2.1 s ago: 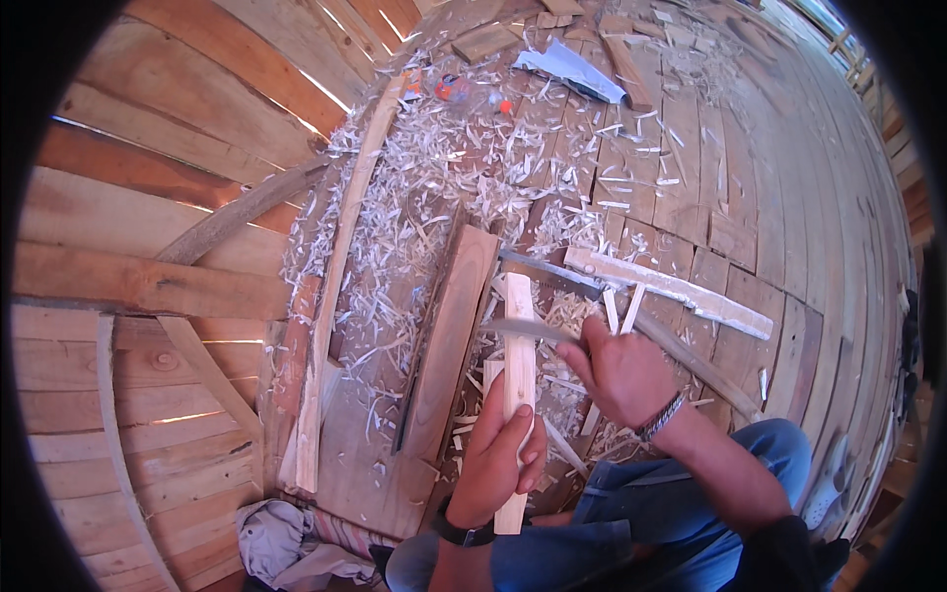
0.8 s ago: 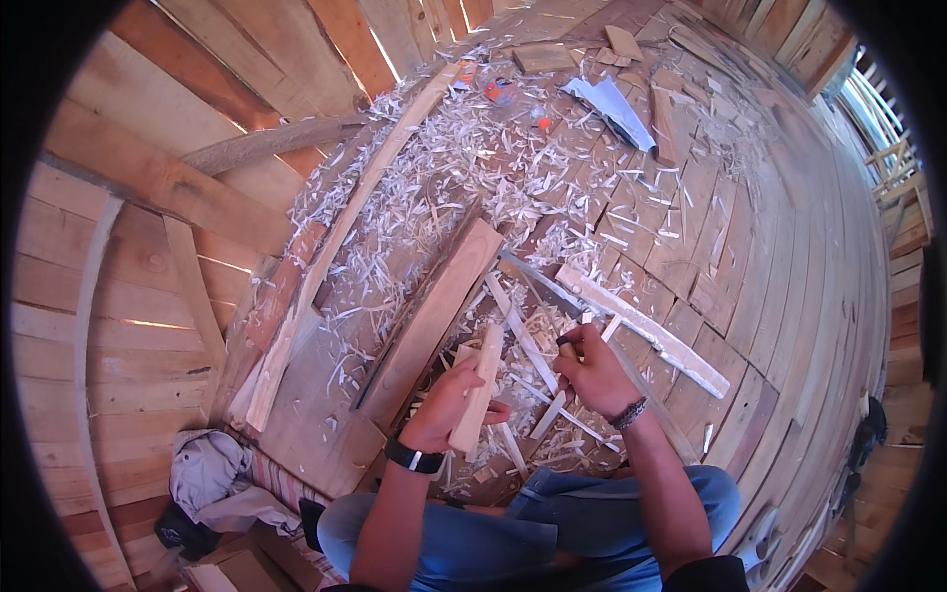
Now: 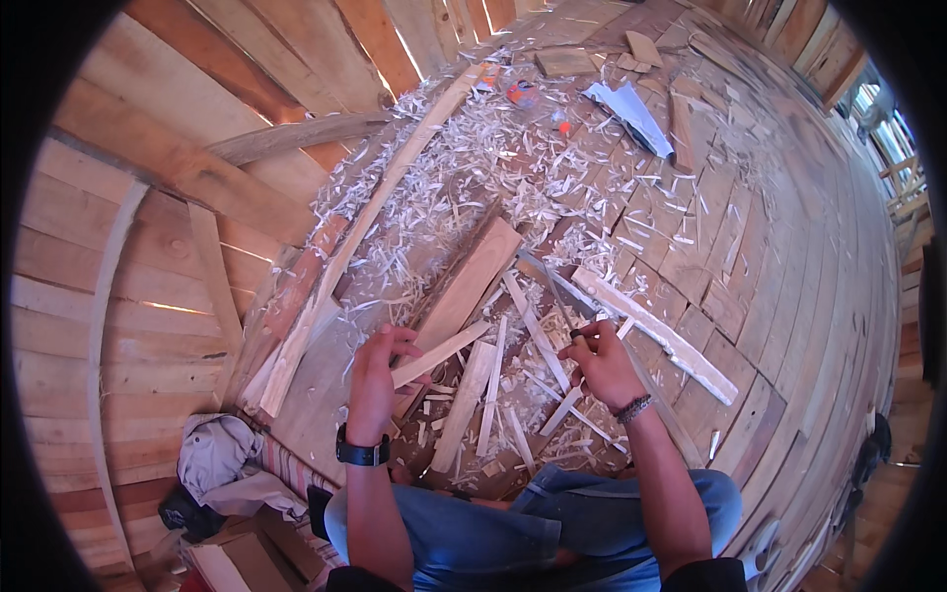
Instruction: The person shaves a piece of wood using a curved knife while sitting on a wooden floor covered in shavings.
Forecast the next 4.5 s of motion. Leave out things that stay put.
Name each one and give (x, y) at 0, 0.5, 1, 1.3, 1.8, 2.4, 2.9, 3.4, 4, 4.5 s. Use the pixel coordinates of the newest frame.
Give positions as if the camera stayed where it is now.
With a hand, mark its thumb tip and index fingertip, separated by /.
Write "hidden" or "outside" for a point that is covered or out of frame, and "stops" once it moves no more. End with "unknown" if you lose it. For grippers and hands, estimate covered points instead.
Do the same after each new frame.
short pale wooden stick: (438, 355) (429, 341) (464, 356) (474, 357) (468, 347) (471, 353) stops
curved knife: (576, 334) (572, 335) (572, 336) (558, 344) (512, 370) (514, 357) (508, 362) (499, 360) (503, 353) (506, 350)
left hand: (381, 325)/(411, 337) (389, 331)/(390, 330) (432, 344)/(429, 335) (459, 333)/(461, 338) (422, 338)/(446, 361) (421, 344)/(447, 366) (433, 347)/(453, 371) (430, 349)/(449, 372) (427, 353)/(445, 376) (423, 350)/(440, 375)
right hand: (572, 347)/(580, 340) (567, 351)/(577, 340) (566, 350)/(576, 339) (555, 353)/(564, 352) (517, 382)/(528, 388) stops

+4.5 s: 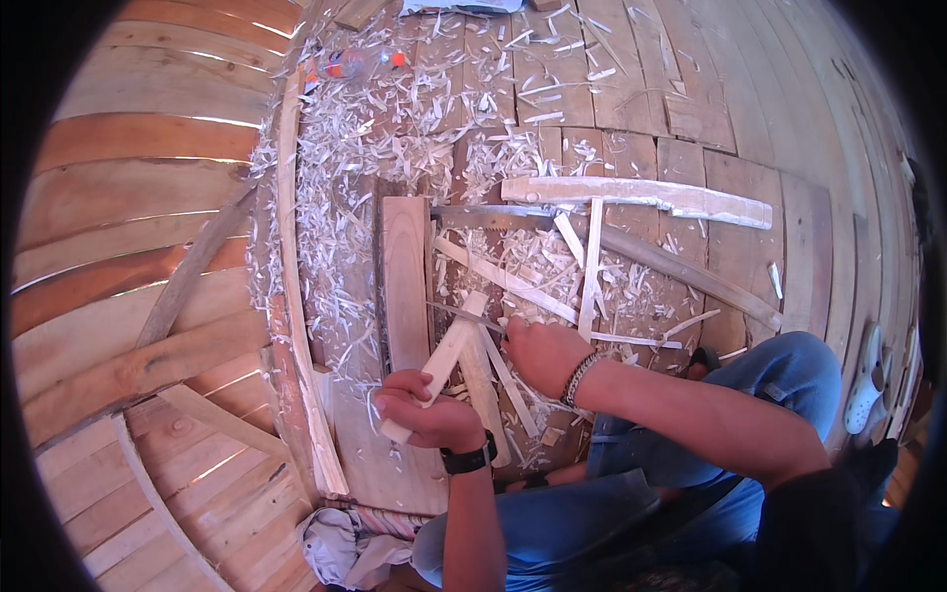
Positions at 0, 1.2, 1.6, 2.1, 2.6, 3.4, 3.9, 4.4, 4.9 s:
left hand: (377, 397)/(415, 404) (371, 395)/(409, 401) (367, 396)/(407, 398) (368, 394)/(407, 394) (372, 390)/(413, 391) (377, 385)/(419, 385) (379, 386)/(423, 385) (389, 384)/(431, 385) (389, 382)/(431, 383)
right hand: (504, 351)/(522, 342) (508, 356)/(520, 348) (521, 357)/(528, 351) (519, 360)/(531, 353) (526, 364)/(532, 355) (528, 364)/(538, 356) (530, 362)/(536, 355) (528, 359)/(539, 353) (521, 350)/(530, 343)

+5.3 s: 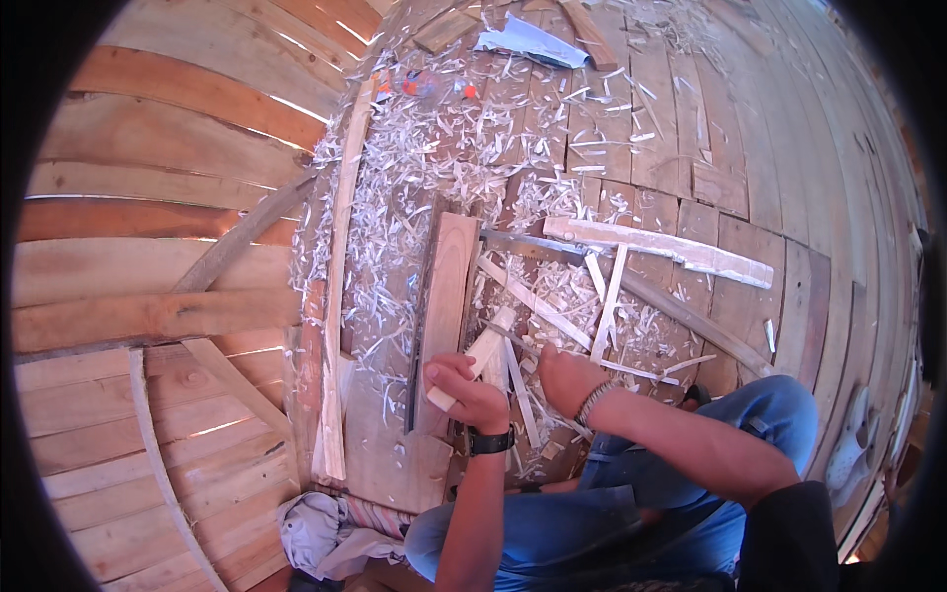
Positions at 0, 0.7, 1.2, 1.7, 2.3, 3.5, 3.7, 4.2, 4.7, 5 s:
curved knife: (521, 342) (507, 344) (504, 342) (514, 330) (515, 331) (495, 338) (518, 330) (506, 336) (519, 331) (520, 329)
left hand: (430, 362)/(465, 374) (427, 355)/(462, 368) (429, 360)/(450, 360) (427, 359)/(444, 363) (423, 359)/(440, 363) (419, 362)/(415, 350) (422, 361)/(434, 356) (417, 363)/(425, 350) (423, 360)/(443, 374) (418, 361)/(437, 365)
right hand: (552, 368)/(556, 363) (528, 371)/(539, 360) (533, 367)/(542, 357) (536, 361)/(541, 354) (536, 361)/(538, 355) (536, 355)/(540, 347) (541, 354)/(545, 344) (533, 358)/(544, 345) (542, 356)/(549, 348) (546, 352)/(551, 345)

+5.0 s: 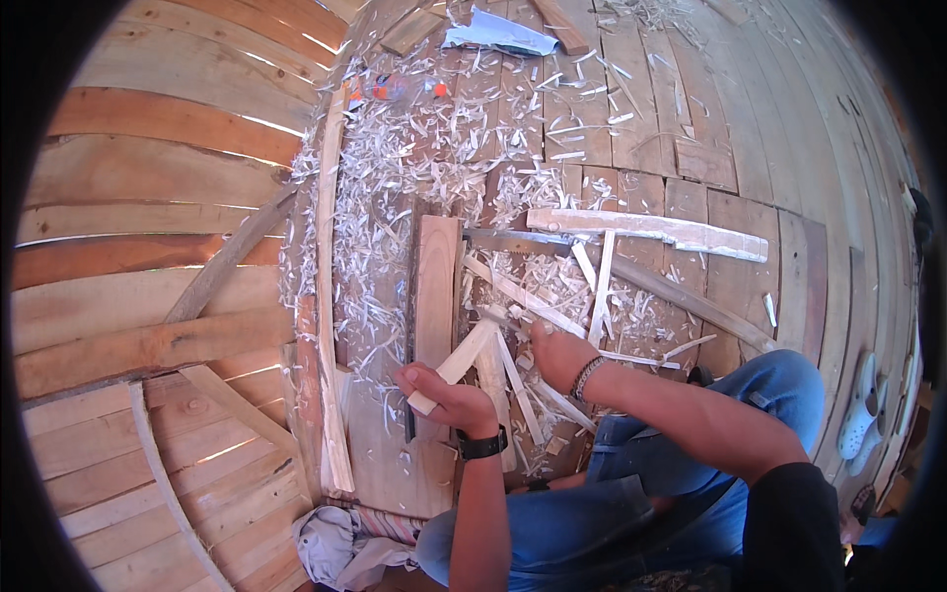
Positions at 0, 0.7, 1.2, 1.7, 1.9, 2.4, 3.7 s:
left hand: (410, 370)/(431, 372) (399, 365)/(426, 367) (406, 363)/(439, 365) (407, 362)/(435, 366) (407, 363)/(437, 366) (419, 365)/(450, 375) (412, 365)/(438, 374)

